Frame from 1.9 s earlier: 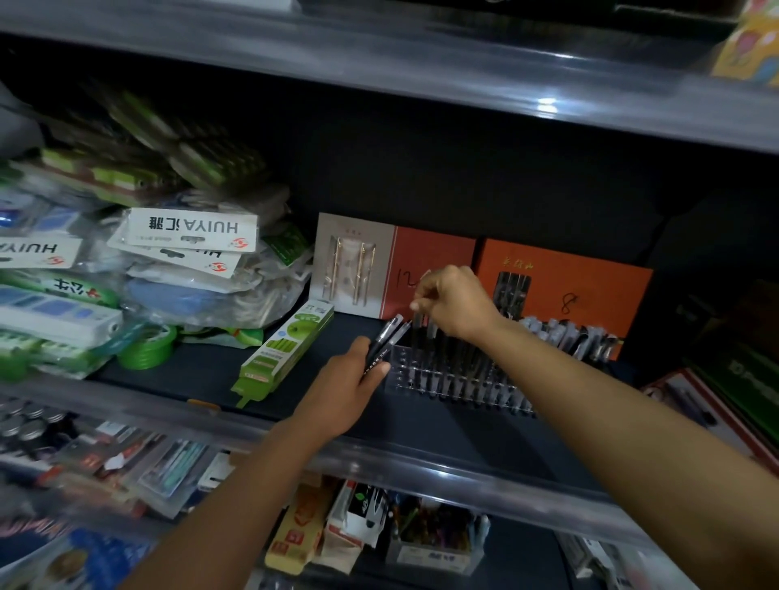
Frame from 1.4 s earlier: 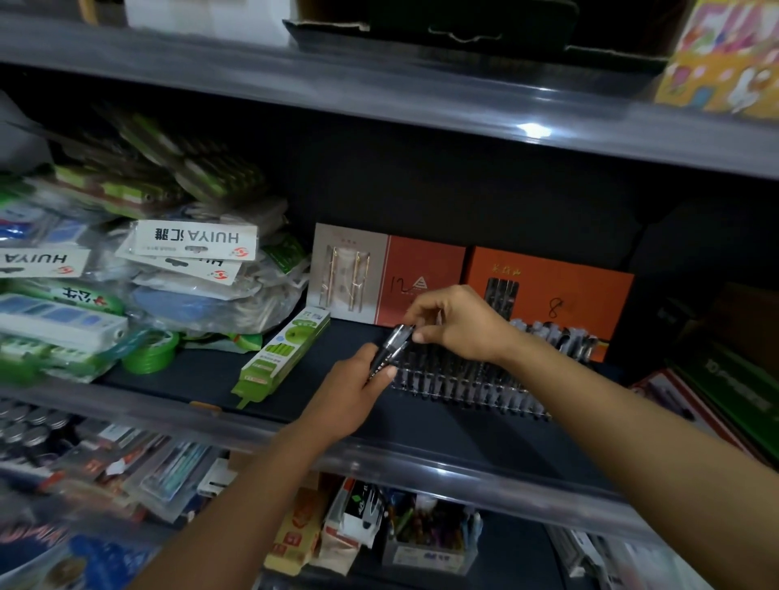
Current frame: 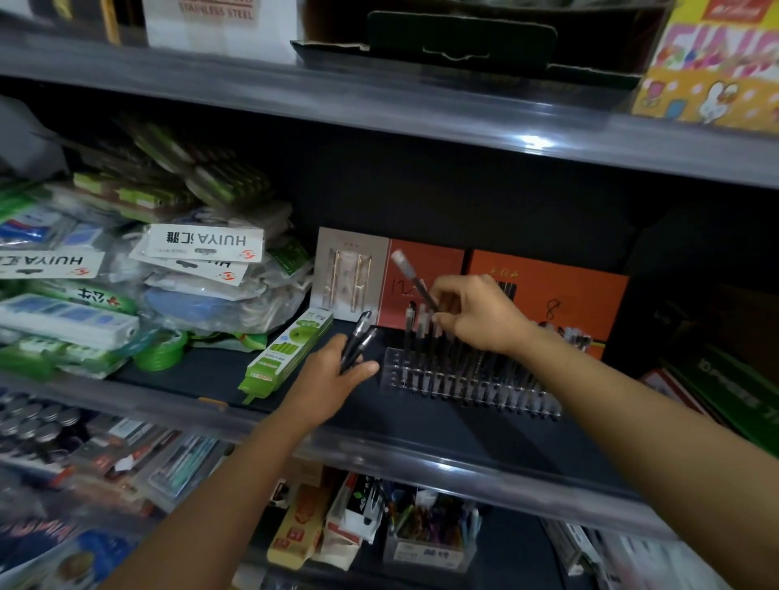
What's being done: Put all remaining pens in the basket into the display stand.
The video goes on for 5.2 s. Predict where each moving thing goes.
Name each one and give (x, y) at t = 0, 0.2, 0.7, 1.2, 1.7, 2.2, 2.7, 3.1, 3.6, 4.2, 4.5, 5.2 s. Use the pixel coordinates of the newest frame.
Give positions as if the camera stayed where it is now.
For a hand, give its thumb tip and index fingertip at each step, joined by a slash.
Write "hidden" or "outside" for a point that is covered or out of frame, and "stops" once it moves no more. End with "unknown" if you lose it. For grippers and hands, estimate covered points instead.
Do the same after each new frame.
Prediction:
bunch of black gel pens: (357, 343) (369, 335) (371, 343) (365, 351) (368, 353) (368, 352) (370, 345) (381, 346) (355, 348) (354, 349) (355, 348) (364, 341)
black gel pen: (420, 287) (430, 299) (405, 327) (424, 324) (415, 331) (408, 345) (407, 344) hidden hidden hidden hidden hidden
black gel pen: hidden hidden hidden hidden hidden hidden hidden (386, 335) (411, 303) (401, 317) (400, 332) hidden
left hand: (375, 362)/(359, 359) (388, 355)/(375, 356) (380, 361)/(372, 366) (372, 367)/(367, 371) (375, 370)/(371, 372) (374, 368)/(371, 373) (377, 361)/(370, 369) (388, 357)/(380, 370) (359, 357)/(350, 372) (358, 356)/(351, 369) (359, 357)/(353, 370) (371, 350)/(363, 366)
right hand: (438, 317)/(437, 311) (413, 330)/(415, 320) (416, 300)/(420, 304) (426, 279)/(436, 294) (409, 293)/(419, 303) (408, 320)/(411, 316) (408, 313)/(406, 311) (399, 318)/(398, 318) (435, 264)/(429, 258) (414, 286)/(404, 286) (416, 301)/(405, 301) (390, 316)/(384, 311)

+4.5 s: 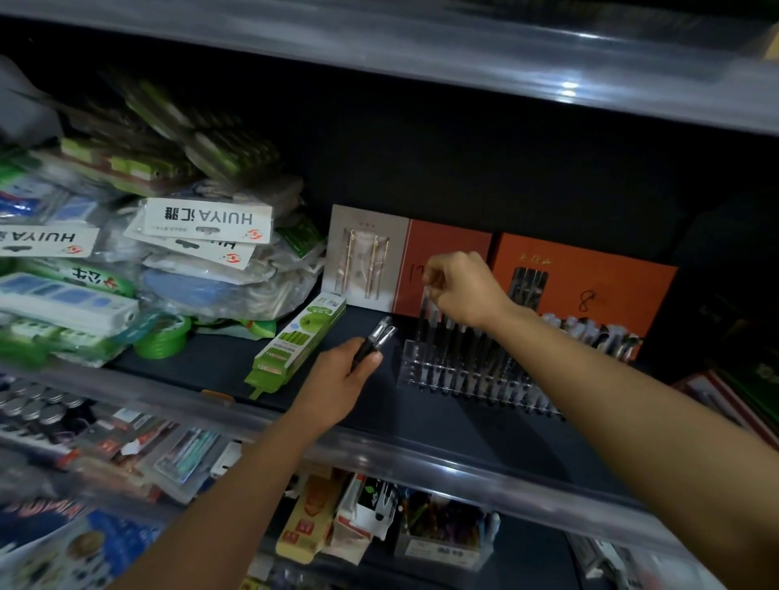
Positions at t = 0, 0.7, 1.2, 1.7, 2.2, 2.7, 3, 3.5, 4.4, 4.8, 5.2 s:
bunch of black gel pens: (372, 342) (383, 335) (399, 338) hidden hidden hidden hidden hidden hidden hidden hidden
black gel pen: hidden hidden (409, 327) (435, 308) (427, 316) (423, 318) (423, 318) (423, 324) (431, 330) (430, 339) hidden
black gel pen: hidden hidden hidden (378, 341) (372, 337) (373, 333) (376, 331) (375, 332) (375, 336) (378, 334) (394, 325)
left hand: (377, 352)/(370, 366) (390, 345)/(382, 363) (406, 347)/(399, 364) (387, 350)/(380, 364) (382, 342)/(362, 367) (373, 340)/(368, 357) (377, 338)/(369, 355) (374, 342)/(370, 357) (374, 342)/(368, 359) (378, 341)/(372, 358) (396, 332)/(390, 349)
right hand: (441, 292)/(429, 291) (414, 308)/(406, 302) (431, 316)/(426, 315) (470, 265)/(458, 270) (441, 274)/(431, 277) (434, 274)/(425, 276) (433, 272)/(423, 274) (435, 279)/(427, 282) (436, 289)/(432, 296) (425, 303)/(423, 300) (413, 310)/(403, 298)

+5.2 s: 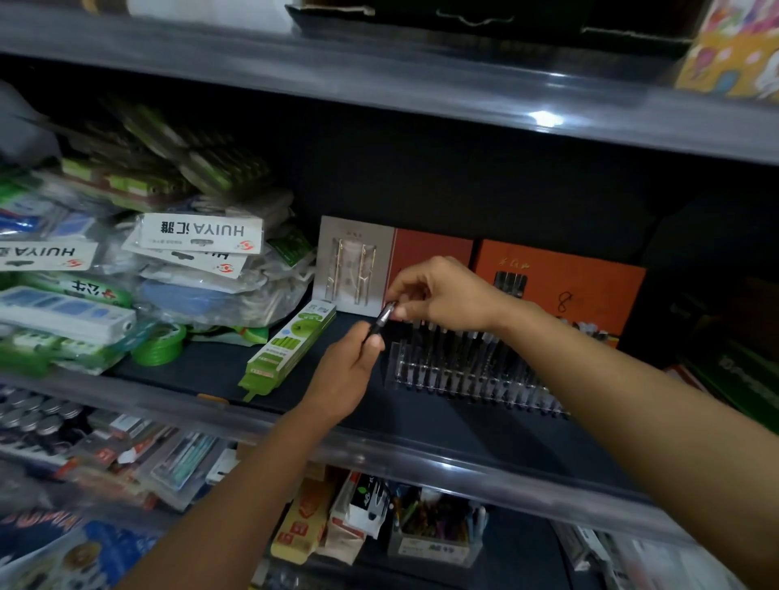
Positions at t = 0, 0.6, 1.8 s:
black gel pen: (377, 326) (392, 312) (411, 342)
left hand: (379, 333)/(374, 350) (363, 346)/(355, 362) (358, 375)/(363, 373)
right hand: (395, 312)/(385, 301) (426, 259)/(420, 263) (417, 307)/(416, 310)

